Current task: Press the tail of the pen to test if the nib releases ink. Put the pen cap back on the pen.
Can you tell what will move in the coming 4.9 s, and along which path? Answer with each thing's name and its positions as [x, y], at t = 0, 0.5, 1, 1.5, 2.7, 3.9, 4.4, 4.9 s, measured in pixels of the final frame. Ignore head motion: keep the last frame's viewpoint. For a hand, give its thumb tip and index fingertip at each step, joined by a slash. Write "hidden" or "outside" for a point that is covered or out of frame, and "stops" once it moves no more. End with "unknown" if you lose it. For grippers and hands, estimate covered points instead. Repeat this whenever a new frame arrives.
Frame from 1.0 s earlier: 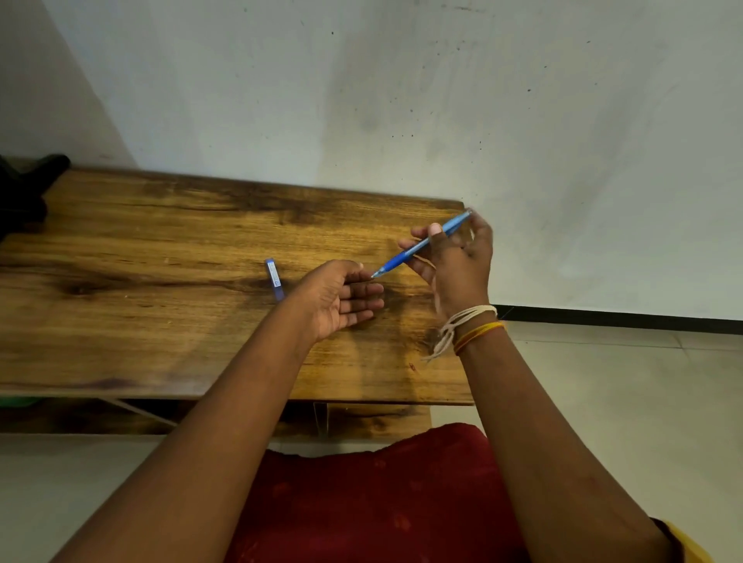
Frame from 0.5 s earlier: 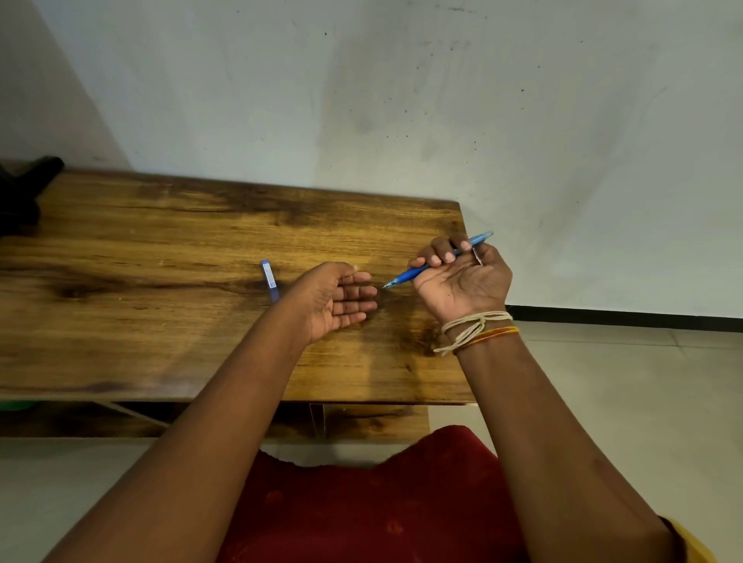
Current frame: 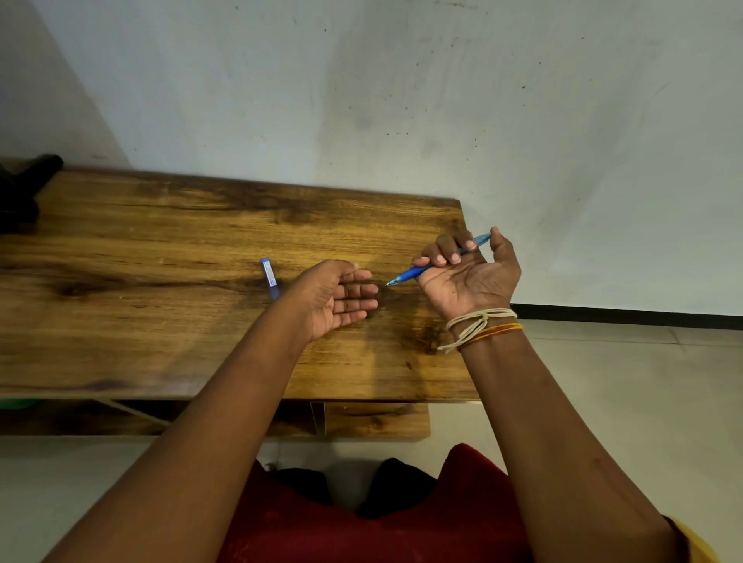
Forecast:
blue mechanical pen: [440, 260] [442, 267] [443, 269] [443, 270] [370, 278] [354, 264] stops
slim purple lead case: [271, 279] [271, 279] [271, 279] [271, 279] [270, 279] [261, 252] [267, 248] [275, 249]
small blue cap: hidden hidden hidden hidden [318, 283] [313, 271] [303, 256] hidden
left hand: [357, 269]/[375, 279] [357, 271]/[377, 277] [357, 271]/[381, 279] [358, 273]/[382, 279] [277, 260]/[269, 280] [271, 257]/[277, 252] [279, 249]/[286, 243] [292, 250]/[291, 242]
right hand: [489, 227]/[467, 249] [492, 242]/[471, 257] [493, 247]/[471, 258] [492, 248]/[471, 260] [373, 257]/[381, 266] [308, 277]/[304, 267] [306, 254]/[301, 252] [305, 255]/[306, 250]

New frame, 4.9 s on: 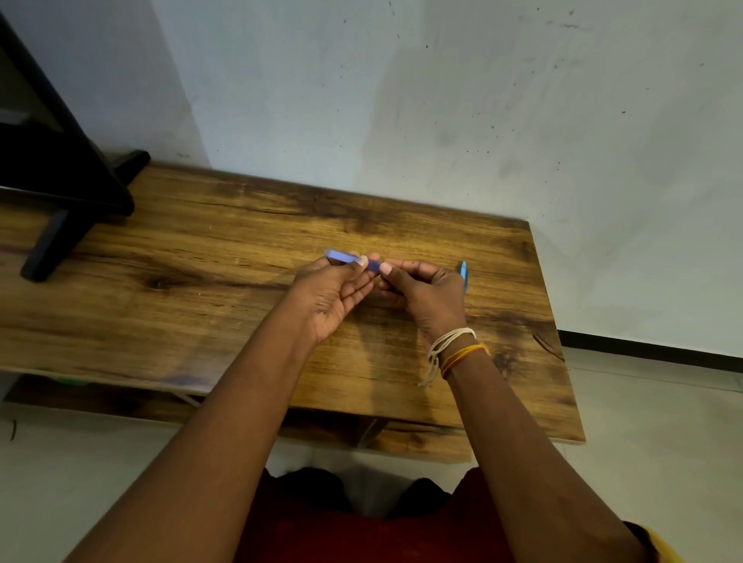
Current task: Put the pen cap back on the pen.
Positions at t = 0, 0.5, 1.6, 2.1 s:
blue mechanical pen: [464, 284] [464, 284] [432, 281] [431, 282]
slim purple lead case: [353, 260] [354, 258] [388, 277] [394, 280]
left hand: [368, 262]/[368, 254] [367, 259]/[369, 255] [397, 278]/[390, 287] [381, 269]/[381, 275]
right hand: [382, 269]/[383, 263] [381, 275]/[377, 265] [423, 291]/[433, 289] [453, 279]/[449, 286]

